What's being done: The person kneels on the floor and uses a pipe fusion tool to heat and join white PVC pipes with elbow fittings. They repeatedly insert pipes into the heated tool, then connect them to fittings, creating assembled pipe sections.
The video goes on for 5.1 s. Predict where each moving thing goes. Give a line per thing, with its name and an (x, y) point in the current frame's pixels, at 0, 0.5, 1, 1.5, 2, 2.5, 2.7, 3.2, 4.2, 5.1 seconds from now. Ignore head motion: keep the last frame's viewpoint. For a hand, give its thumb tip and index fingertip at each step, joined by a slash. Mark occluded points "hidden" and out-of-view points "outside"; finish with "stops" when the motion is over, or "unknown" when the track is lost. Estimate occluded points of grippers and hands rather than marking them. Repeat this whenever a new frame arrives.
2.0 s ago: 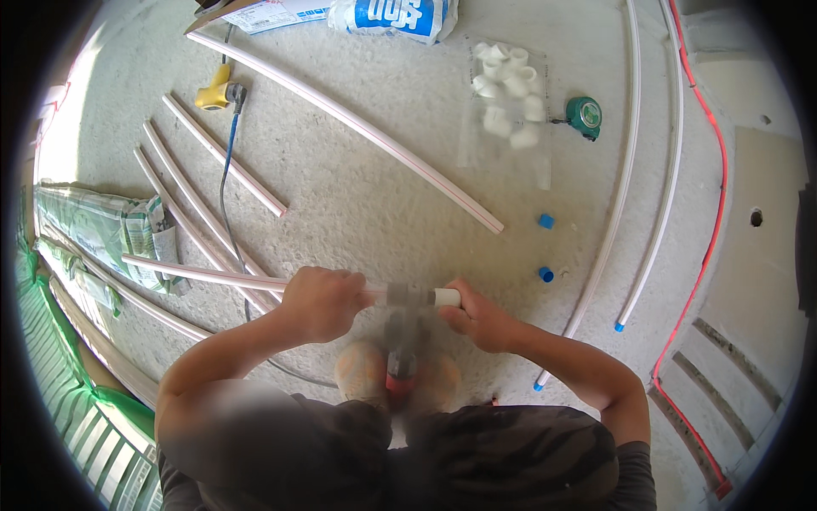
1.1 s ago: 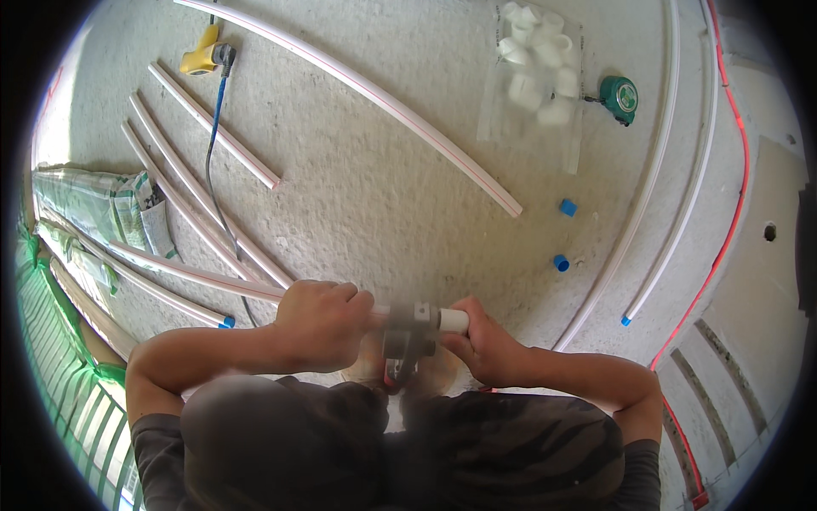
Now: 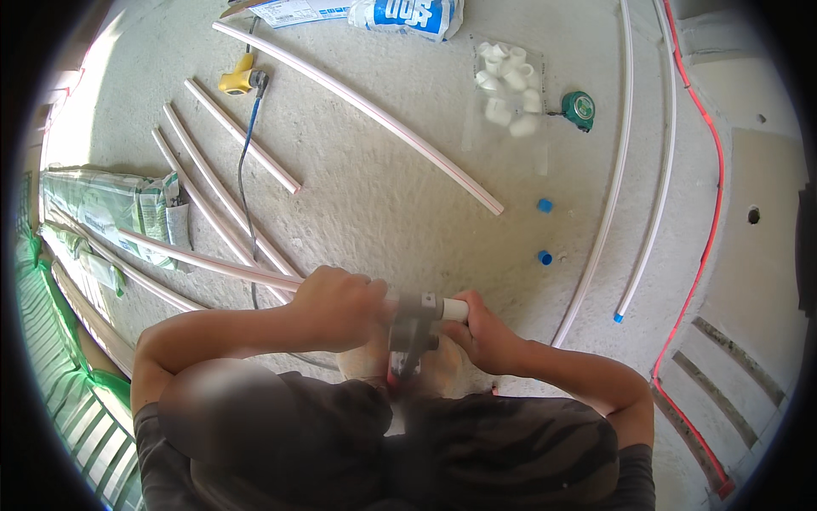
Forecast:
white pipe with red stripe: (255, 275) (247, 250) (257, 240) (259, 252) (263, 246) (259, 250) (261, 251) (266, 254) (236, 281) (253, 342)
white elbow fitting: (454, 309) (460, 273) (457, 269) (452, 286) (452, 275) (447, 279) (448, 283) (450, 286) (470, 287) (498, 376)
left hand: (373, 313)/(368, 309) (400, 275)/(376, 269) (401, 263)/(383, 261) (382, 283)/(381, 286) (386, 281)/(375, 268) (385, 286)/(372, 272) (376, 282)/(363, 271) (377, 284)/(358, 277) (347, 305)/(328, 289) (421, 391)/(395, 358)
right hand: (441, 326)/(450, 305) (449, 288)/(457, 278) (447, 280)/(452, 274) (442, 294)/(448, 285) (440, 288)/(446, 282) (438, 289)/(440, 283) (442, 292)/(446, 290) (445, 292)/(444, 295) (475, 286)/(466, 294) (468, 405)/(479, 349)

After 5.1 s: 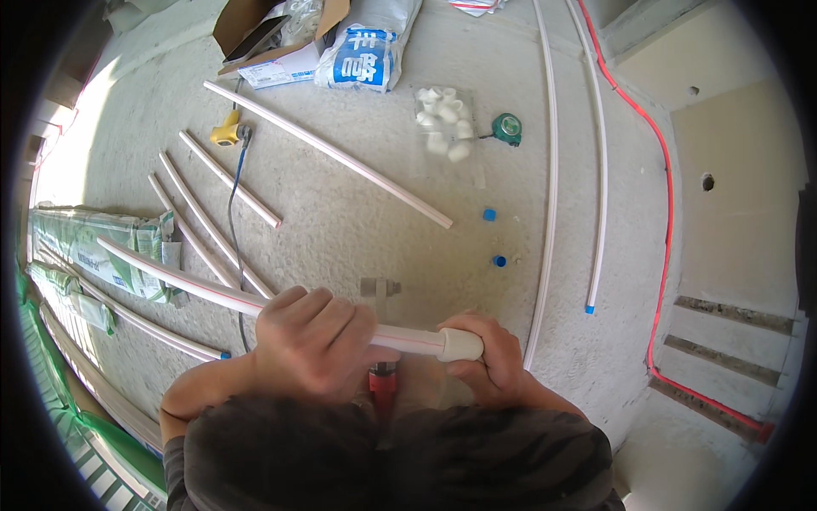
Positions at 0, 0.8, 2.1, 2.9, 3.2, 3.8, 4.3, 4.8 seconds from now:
white pipe with red stripe: (243, 303) (241, 299) (120, 174) (64, 303) (64, 283) (270, 44) (322, 87) (294, 72)
white elbow fitting: (461, 345) (454, 363) (409, 306) (389, 387) (380, 390) (398, 308) (424, 331) (393, 308)
left hand: (387, 353)/(359, 316) (371, 359)/(362, 347) unknown
right hand: (437, 374)/(440, 325) (427, 387)/(430, 352) (403, 325)/(381, 286) (353, 408)/(359, 364) (345, 411)/(356, 361) (416, 291)/(380, 297) (454, 300)/(398, 327) (358, 315)/(369, 286)

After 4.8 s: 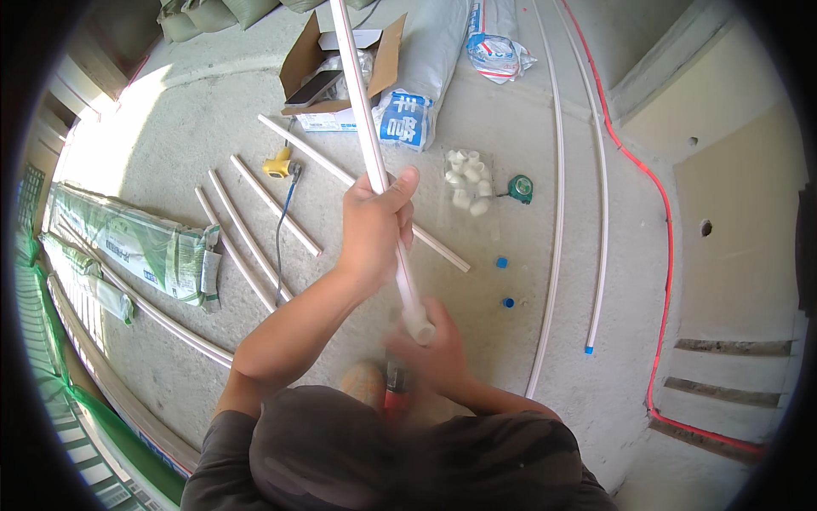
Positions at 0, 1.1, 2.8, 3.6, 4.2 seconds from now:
white pipe with red stripe: (366, 134) (400, 154) (421, 181) (412, 183) (399, 169)
white elbow fitting: (419, 326) (415, 350) (415, 355) (418, 368) (414, 363)
left hand: (408, 163)/(398, 193) (438, 209)/(418, 230) (459, 255)/(430, 262) (454, 242)/(427, 262) (443, 247)/(420, 261)
right hand: (391, 327)/(400, 308) (380, 360)/(388, 350) (377, 358)/(386, 357) (390, 388)/(397, 384) (382, 371)/(391, 377)

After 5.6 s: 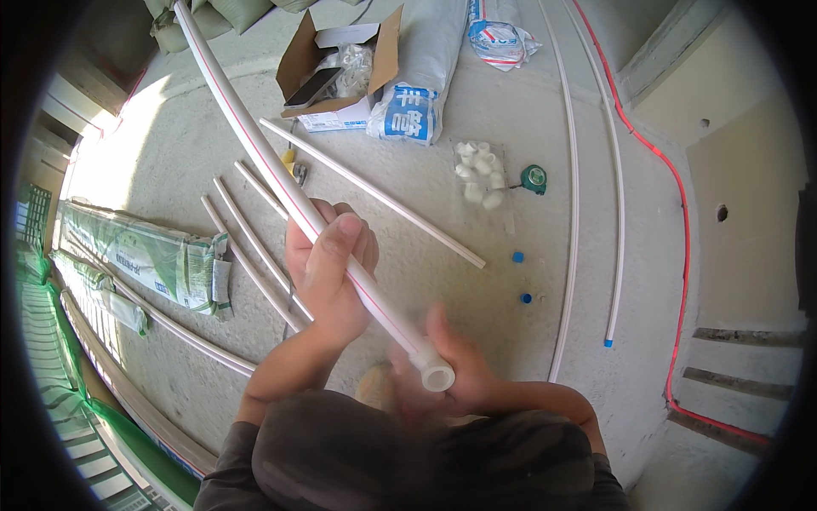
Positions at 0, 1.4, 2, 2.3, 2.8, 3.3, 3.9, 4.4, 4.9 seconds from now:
white pipe with red stripe: (274, 172) (235, 261) (232, 292) (299, 205) (309, 195) (255, 245) (298, 226) (310, 198) (466, 153)
white elbow fitting: (434, 372) (445, 427) (446, 437) (445, 343) (449, 328) (457, 318) (471, 317) (465, 322) (485, 333)
left hand: (347, 217)/(338, 239) (277, 283)/(289, 299) (264, 309)/(282, 312) (390, 261)/(384, 267) (393, 261)/(395, 262) (367, 282)/(368, 286) (377, 244)/(376, 256) (390, 250)/(387, 252) (420, 307)/(408, 297)
right hand: (439, 304)/(403, 373) (480, 370)/(371, 441) (461, 389)/(370, 443) (428, 321)/(420, 312) (432, 318)/(435, 320) (426, 331)/(441, 308) (446, 322)/(463, 309) (445, 322)/(450, 309) (468, 311)/(474, 318)

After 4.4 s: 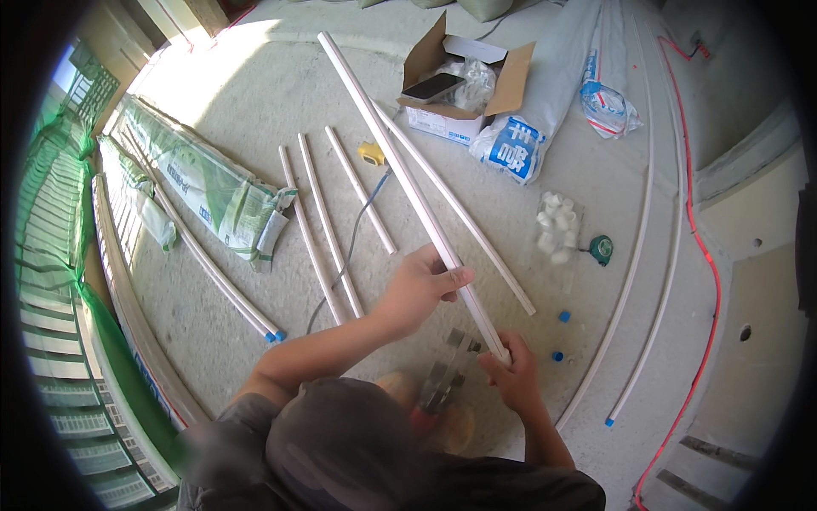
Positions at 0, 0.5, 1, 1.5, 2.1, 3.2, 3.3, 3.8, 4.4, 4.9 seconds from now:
white pipe with red stripe: (411, 192) (559, 205) (600, 254) (592, 263) (583, 269) (573, 270) (571, 270) (589, 275) (687, 279) (702, 361)
white elbow fitting: (503, 359) (518, 375) (527, 378) (524, 375) (519, 377) (508, 370) (506, 370) (538, 379) (549, 381) (570, 377)
white pipe with red stripe: (460, 208) (460, 208) (460, 208) (460, 208) (460, 208) (460, 208) (460, 208) (460, 208) (460, 210) (465, 236)
left hand: (470, 270)/(464, 270) (475, 332)/(467, 319) (443, 323)/(433, 313) (430, 328)/(420, 319) (430, 329)/(421, 320) (433, 323)/(424, 314) (432, 325)/(424, 315) (429, 325)/(423, 315) (474, 265)/(501, 256) (481, 264)/(489, 263)
right hand: (486, 354)/(493, 343) (510, 350)/(512, 359) (534, 353)/(530, 365) (533, 351)/(527, 366) (528, 353)/(521, 368) (521, 358)/(511, 353) (516, 360)/(506, 352) (553, 366)/(528, 364) (555, 373)/(552, 372) (564, 376)/(567, 369)

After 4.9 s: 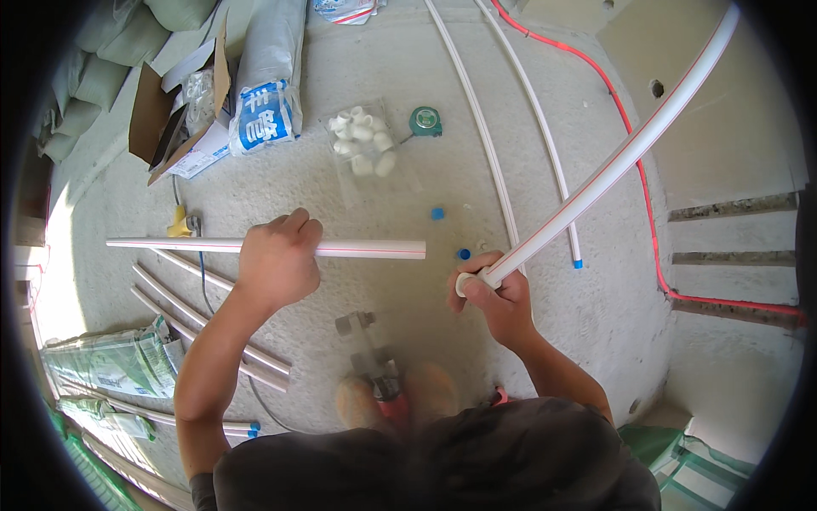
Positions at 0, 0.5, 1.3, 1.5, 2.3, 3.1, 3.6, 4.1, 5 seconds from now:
white pipe with red stripe: (625, 156) (574, 105) (652, 217) (659, 214) (672, 250) (673, 241) (669, 237) (667, 234) (662, 238)
white elbow fitting: (475, 282) (465, 291) (496, 269) (500, 270) (511, 278) stops
white pipe with red stripe: (262, 245) (249, 294) (162, 348) (151, 353) (137, 348) (143, 323) (145, 321) (147, 313) (149, 316)
left hand: (300, 253)/(301, 248) (298, 297)/(301, 291) (200, 327)/(187, 327) (186, 332)/(171, 338) (187, 350)/(166, 329) (192, 327)/(188, 292) (201, 320)/(181, 304) (201, 311)/(187, 288) (207, 307)/(182, 298)
right hand: (467, 286)/(464, 277) (435, 302)/(426, 275) (494, 267)/(491, 249) (499, 281)/(495, 255) (510, 292)/(501, 262) (511, 291)/(504, 264) (507, 291)/(501, 262) stops

